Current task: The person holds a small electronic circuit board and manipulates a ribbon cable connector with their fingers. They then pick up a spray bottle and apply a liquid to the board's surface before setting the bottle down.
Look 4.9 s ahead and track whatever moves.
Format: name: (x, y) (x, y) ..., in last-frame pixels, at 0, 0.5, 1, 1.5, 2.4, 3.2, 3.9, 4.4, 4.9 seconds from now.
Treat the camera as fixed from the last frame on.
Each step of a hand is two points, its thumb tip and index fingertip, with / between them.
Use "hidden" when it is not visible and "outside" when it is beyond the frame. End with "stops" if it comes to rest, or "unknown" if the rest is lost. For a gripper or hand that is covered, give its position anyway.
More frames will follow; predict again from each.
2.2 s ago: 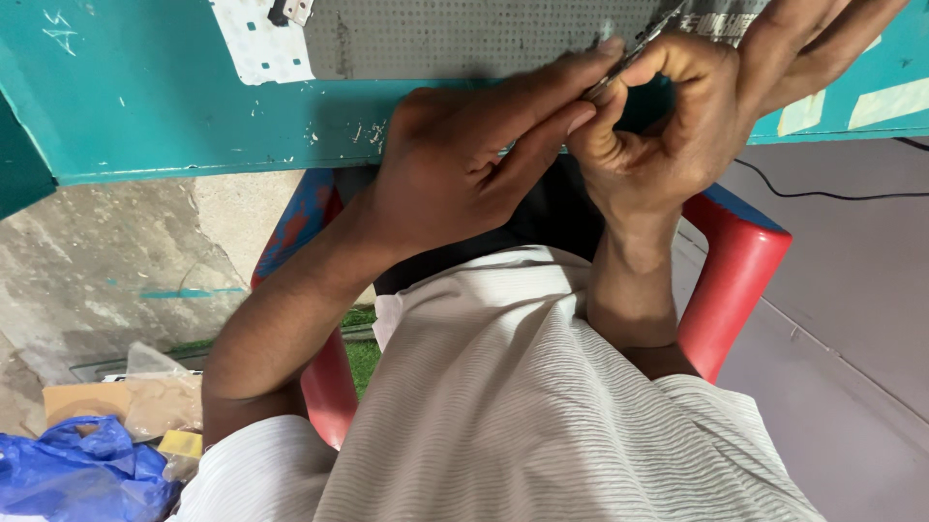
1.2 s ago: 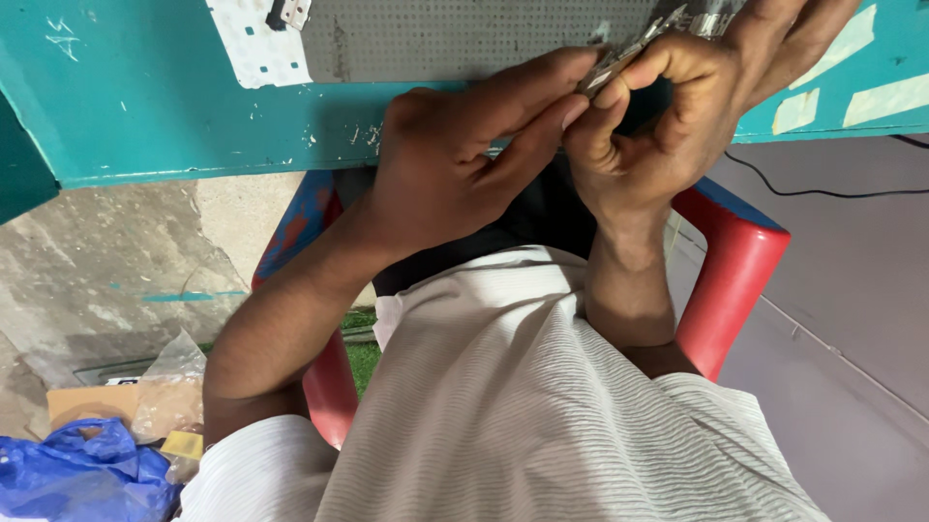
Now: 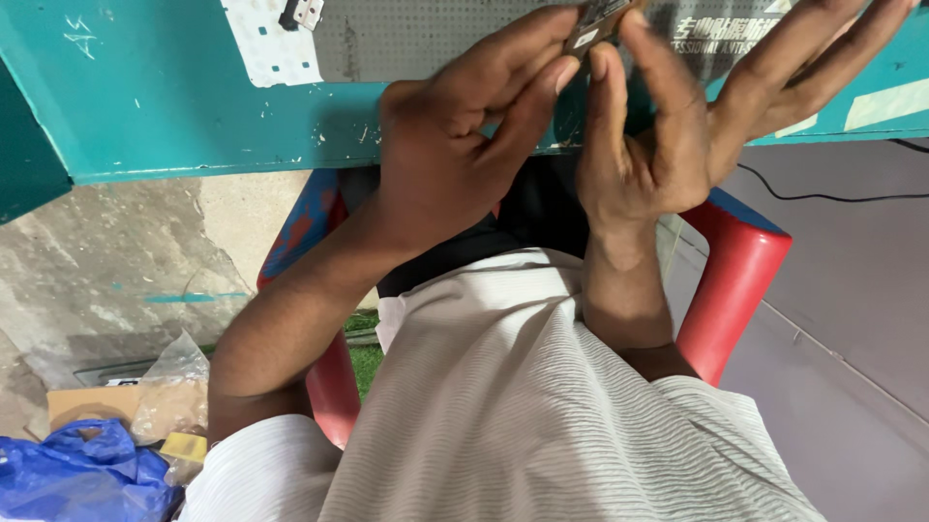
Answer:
small phone circuit board with orange ribbon cable: (604, 19) (623, 50) (612, 61) (611, 47) (580, 31) (590, 9) outside outside outside
left hand: (566, 74)/(561, 3) (575, 107)/(586, 45) (574, 106)/(563, 61) (569, 77)/(549, 58) (548, 79)/(543, 38) (544, 53)/(544, 15) (525, 5)/outside (535, 5)/outside (531, 25)/outside
right hand: (597, 49)/(626, 22) (604, 56)/(623, 58) (580, 79)/(617, 81) (594, 67)/(619, 57) (570, 33)/(612, 58) (584, 11)/(622, 38) outside outside outside

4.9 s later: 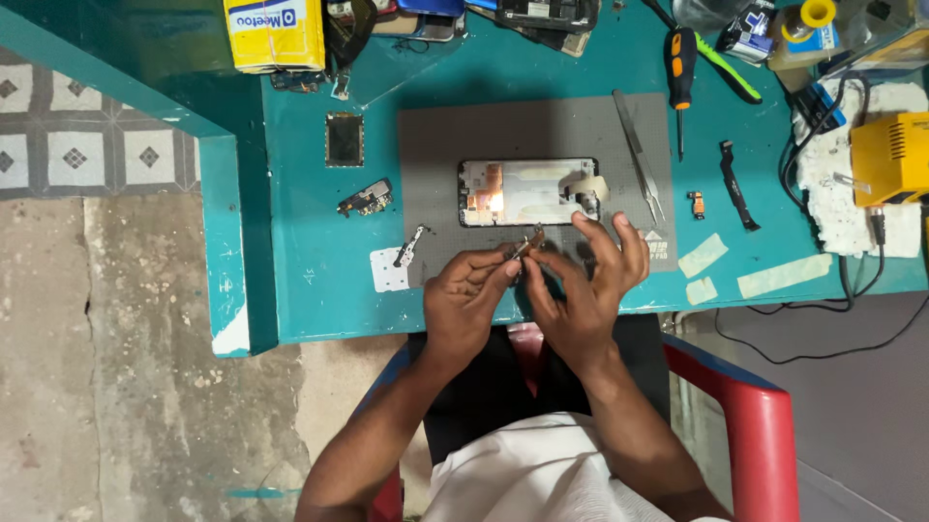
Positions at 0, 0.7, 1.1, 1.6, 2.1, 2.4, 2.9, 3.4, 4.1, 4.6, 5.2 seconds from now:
left hand: (509, 269)/(510, 251) (512, 271)/(511, 257) (519, 277)/(520, 261) (512, 269)/(509, 255) (515, 268)/(511, 255) (510, 265)/(508, 255) (505, 257)/(504, 247) (513, 267)/(512, 256) (510, 263)/(508, 253) (496, 251)/(495, 240) (509, 266)/(515, 249)
right hand: (527, 256)/(540, 255) (526, 258)/(540, 261) (520, 258)/(544, 266) (521, 252)/(541, 264) (517, 245)/(544, 261) (521, 247)/(542, 256) (521, 258)/(528, 257) (517, 246)/(541, 259) (514, 244)/(540, 255) (538, 247)/(549, 230) (542, 248)/(555, 225)

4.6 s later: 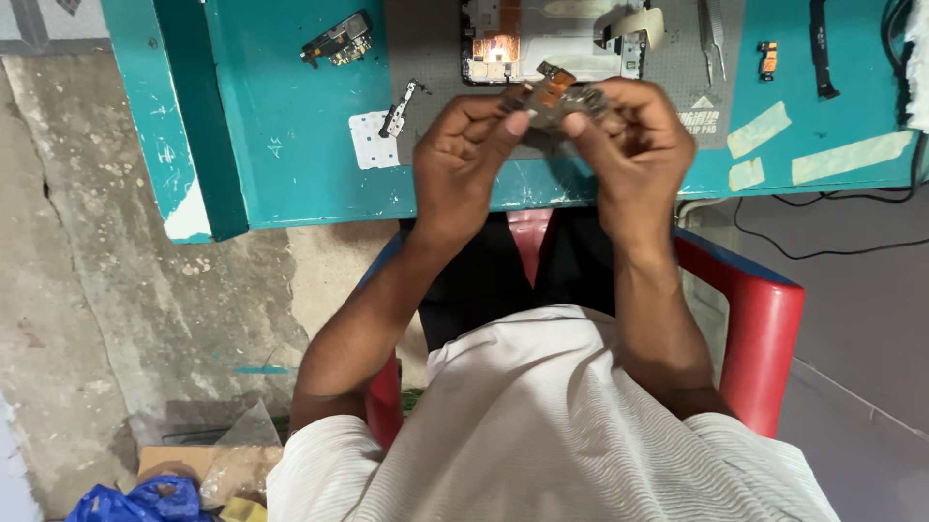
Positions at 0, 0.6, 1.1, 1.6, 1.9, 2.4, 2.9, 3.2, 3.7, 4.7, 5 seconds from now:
small phone circuit board with orange ribbon cable: (552, 104) (561, 115) (553, 125) (538, 142) (534, 146) (532, 145) (530, 142) (531, 128) (559, 110) (541, 138) (535, 140)
left hand: (516, 124)/(514, 110) (532, 144)/(542, 120) (533, 143)/(537, 120) (517, 139)/(514, 136) (512, 136)/(504, 137) (519, 137)/(501, 135) (524, 139)/(504, 140) (528, 140)/(508, 132) (529, 146)/(529, 118) (527, 145)/(522, 136) (526, 145)/(520, 135)
right hand: (569, 119)/(586, 95) (573, 120)/(593, 89) (558, 138)/(582, 105) (545, 154)/(560, 121) (538, 157)/(554, 124) (538, 155)/(553, 122) (537, 150)/(548, 116) (531, 155)/(553, 104) (570, 123)/(564, 122) (536, 157)/(550, 133) (529, 161)/(543, 137)

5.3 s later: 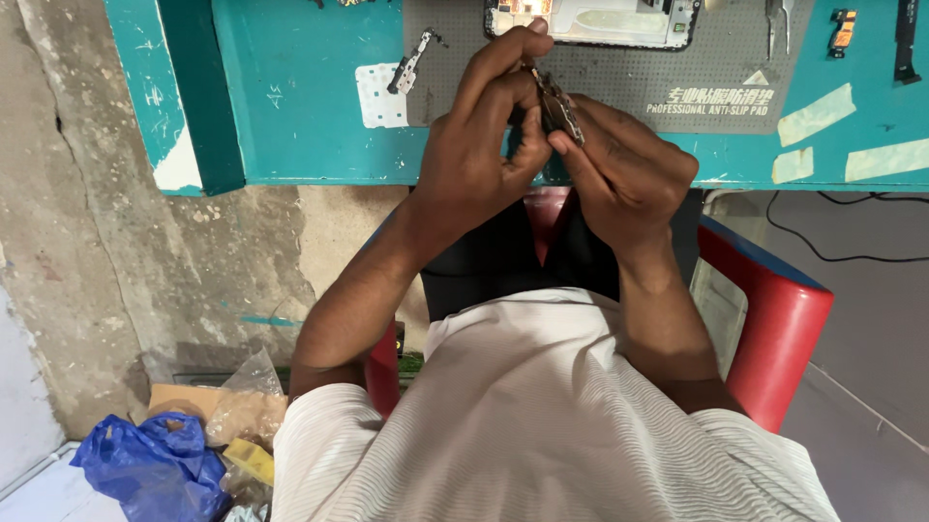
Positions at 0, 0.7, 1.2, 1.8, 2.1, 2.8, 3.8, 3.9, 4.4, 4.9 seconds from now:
small phone circuit board with orange ribbon cable: (556, 104) (550, 101) (550, 103) (553, 101) (583, 82) (605, 79) (613, 81) (641, 75) (608, 79) (614, 74)
left hand: (543, 108)/(533, 94) (536, 107)/(526, 98) (536, 105)/(526, 94) (537, 108)/(527, 100) (551, 108)/(545, 87) (566, 148)/(574, 84) (587, 134)/(603, 97) (586, 141)/(603, 96) (556, 107)/(567, 68) (564, 112)/(570, 76)
right hand: (553, 129)/(564, 102) (551, 127)/(555, 99) (549, 128)/(557, 100) (555, 126)/(563, 98) (595, 104)/(592, 86) (620, 103)/(604, 103) (625, 107)/(608, 106) (654, 104)/(625, 100) (629, 91)/(625, 42) (591, 94)/(610, 41)

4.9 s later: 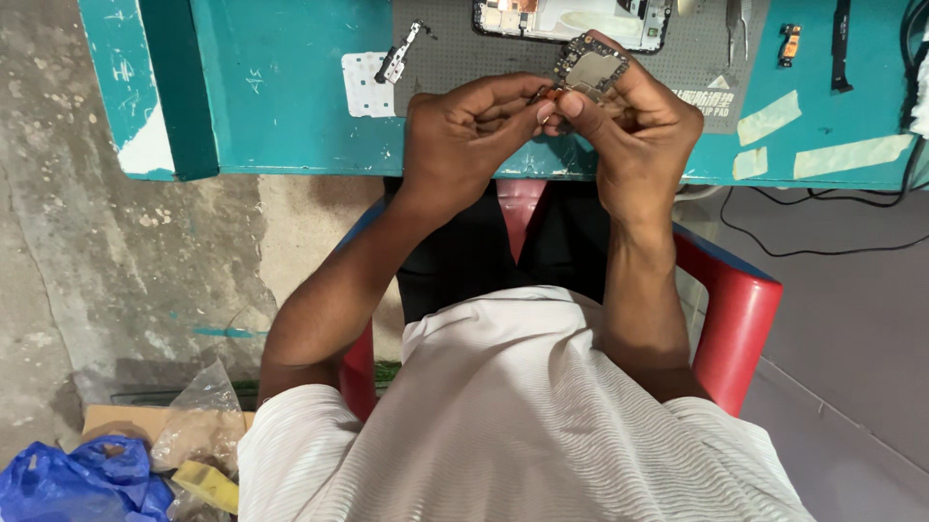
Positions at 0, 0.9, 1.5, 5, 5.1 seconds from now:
small phone circuit board with orange ribbon cable: (586, 77) (592, 79) (600, 79) (481, 20) (497, 24)
clear spray bottle with white nozzle: hidden hidden hidden (879, 85) (804, 265)
left hand: (541, 110)/(546, 77) (547, 114)/(550, 79) (551, 111)/(559, 85) (434, 36)/(493, 2) (443, 40)/(498, 9)
right hand: (566, 94)/(582, 46) (573, 95)/(579, 79) (589, 92)/(595, 85) outside (908, 204)/outside

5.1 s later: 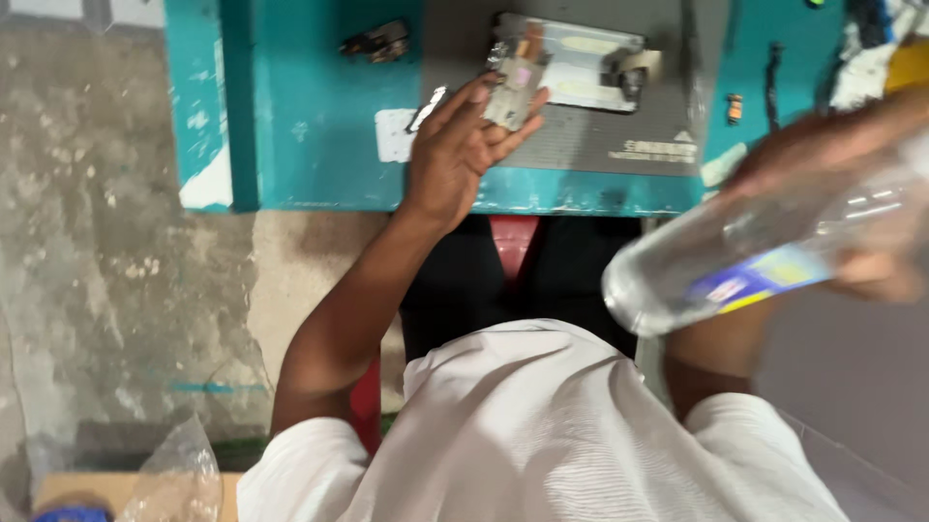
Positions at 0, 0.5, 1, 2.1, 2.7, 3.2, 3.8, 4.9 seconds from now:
small phone circuit board with orange ribbon cable: (515, 81) (523, 101) (530, 99) (534, 98) (533, 95) (532, 96) (533, 93) (528, 86)
clear spray bottle with white nozzle: (769, 249) (633, 270) (592, 212) (558, 201) (557, 203) (557, 202) (551, 199) (549, 198)
left hand: (476, 92)/(513, 71) (488, 106)/(521, 87) (492, 111)/(515, 83) (488, 109)/(517, 92) stops
right hand: (833, 193)/outside (661, 285)/(707, 135) (555, 223)/(585, 132) (521, 195)/(556, 101) (520, 196)/(552, 99) (519, 193)/(555, 98) (512, 194)/(543, 91) (507, 196)/(532, 88)

